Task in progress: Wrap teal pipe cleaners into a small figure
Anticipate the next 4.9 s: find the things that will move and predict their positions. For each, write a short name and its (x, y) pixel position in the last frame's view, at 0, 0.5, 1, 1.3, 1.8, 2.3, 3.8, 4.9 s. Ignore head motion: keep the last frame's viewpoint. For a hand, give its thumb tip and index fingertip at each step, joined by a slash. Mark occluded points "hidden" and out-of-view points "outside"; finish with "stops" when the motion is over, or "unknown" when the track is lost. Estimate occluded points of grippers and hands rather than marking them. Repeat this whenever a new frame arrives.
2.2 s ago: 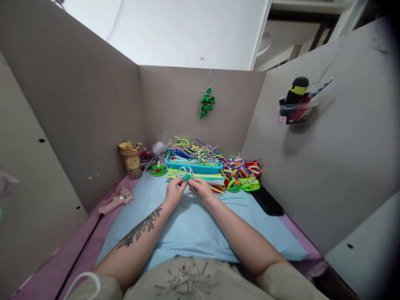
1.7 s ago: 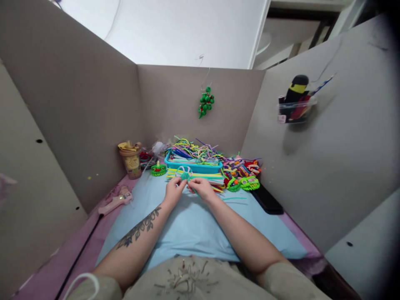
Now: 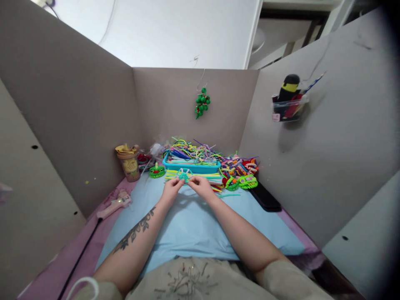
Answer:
teal and white pipe cleaner figure: (184, 177) (184, 178) (186, 179) (186, 180) (186, 178) (187, 178) (168, 171) (188, 178)
left hand: (184, 180)/(182, 187) (185, 180)/(182, 187) (186, 183)/(185, 189) (185, 183)/(185, 186) (186, 182)/(186, 186) (186, 182)/(184, 178) (168, 172)/(164, 169) (186, 182)/(184, 178)
right hand: (188, 183)/(190, 185) (189, 183)/(189, 184) (191, 181)/(190, 181) (191, 182)/(190, 184) (188, 182)/(190, 187) (189, 183)/(191, 188) (208, 174)/(204, 175) (197, 174)/(201, 177)

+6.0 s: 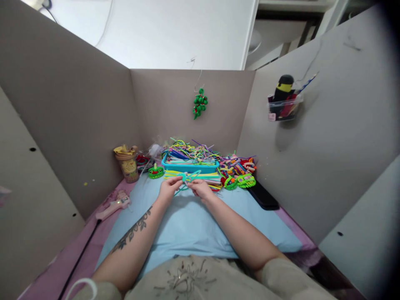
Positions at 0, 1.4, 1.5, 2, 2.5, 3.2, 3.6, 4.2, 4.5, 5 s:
teal and white pipe cleaner figure: (186, 178) (161, 168) (167, 169) (184, 176) stops
left hand: (183, 181)/(182, 177) (161, 171)/(157, 169) (165, 172)/(162, 170) (181, 180)/(180, 176) (183, 180)/(181, 177) (185, 181)/(183, 178) (185, 182)/(184, 179) (187, 183)/(186, 181) (183, 181)/(181, 177) (183, 183)/(183, 180)
right hand: (187, 183)/(191, 186) (182, 211)/(184, 211) (183, 193)/(184, 196) (193, 177)/(192, 179) (191, 179)/(189, 177) (187, 182)/(185, 182) (188, 181)/(187, 184) (188, 182)/(192, 187) (187, 186)/(185, 181) (182, 189)/(179, 192)

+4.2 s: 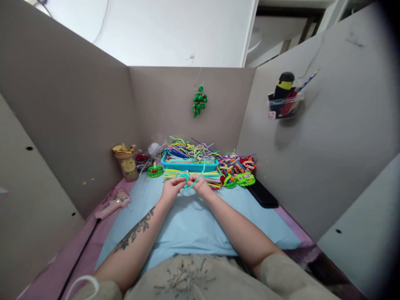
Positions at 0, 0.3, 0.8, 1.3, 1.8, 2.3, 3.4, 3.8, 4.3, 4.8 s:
right hand: (187, 181)/(191, 185) (187, 184)/(184, 180) (182, 188)/(178, 191) (185, 182)/(187, 182) (187, 182)/(191, 184) (189, 180)/(195, 182) (192, 176)/(196, 181) (188, 178)/(192, 182) stops

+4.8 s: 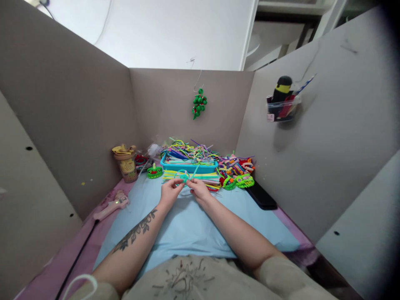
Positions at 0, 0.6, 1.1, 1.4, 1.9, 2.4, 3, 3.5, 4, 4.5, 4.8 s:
teal and white pipe cleaner figure: (184, 178) (190, 182) (185, 177) (179, 176) (175, 179) (180, 178) (184, 178) (183, 179) (185, 178) (181, 175) (182, 174)
left hand: (185, 184)/(183, 181) (188, 187)/(185, 185) (184, 182)/(181, 180) (178, 179)/(175, 177) (176, 181)/(173, 180) (179, 182)/(177, 180) (183, 183)/(181, 180) (182, 182)/(179, 180) (183, 184)/(181, 181) (178, 179)/(175, 176) (180, 180)/(177, 178)
right hand: (186, 181)/(189, 185) (202, 176)/(198, 174) (205, 174)/(201, 171) (198, 174)/(196, 175) (198, 175)/(195, 176) (200, 171)/(200, 173) (189, 182)/(193, 186) (201, 171)/(202, 174) (193, 176)/(195, 180) (186, 184)/(190, 188) (179, 186)/(180, 192)

